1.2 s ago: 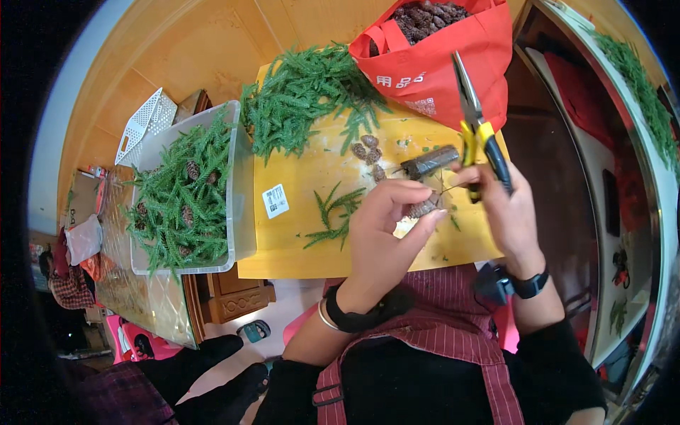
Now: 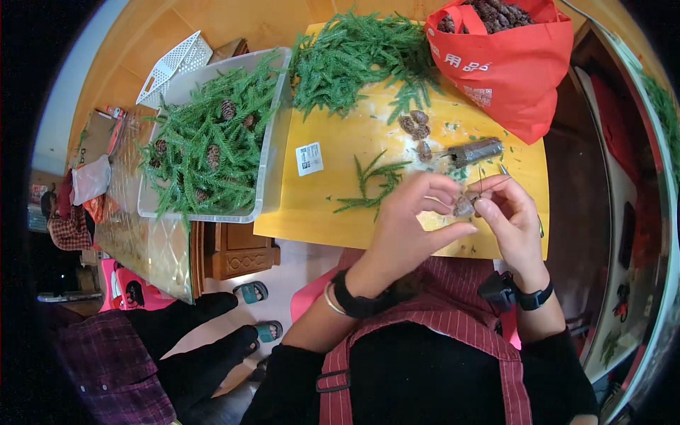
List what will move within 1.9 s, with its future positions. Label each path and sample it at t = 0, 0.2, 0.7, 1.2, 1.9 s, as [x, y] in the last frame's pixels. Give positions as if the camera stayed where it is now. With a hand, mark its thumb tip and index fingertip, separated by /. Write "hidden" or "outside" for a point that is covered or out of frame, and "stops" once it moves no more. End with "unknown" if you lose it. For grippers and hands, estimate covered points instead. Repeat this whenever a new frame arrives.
small pine cone with wire: [464, 206] [481, 199] [474, 211] [467, 218] [481, 208]
green artificial pine sprig: [372, 187] [381, 180] [430, 176] [458, 189] [467, 185]
left hand: [463, 221]/[452, 191] [400, 211]/[392, 188] [412, 192]/[413, 174] [440, 198]/[441, 177] [454, 194]/[455, 182]
right hand: [481, 200]/[477, 187] [490, 192]/[485, 182] [484, 202]/[476, 194] [468, 222]/[470, 212] [481, 210]/[482, 195]

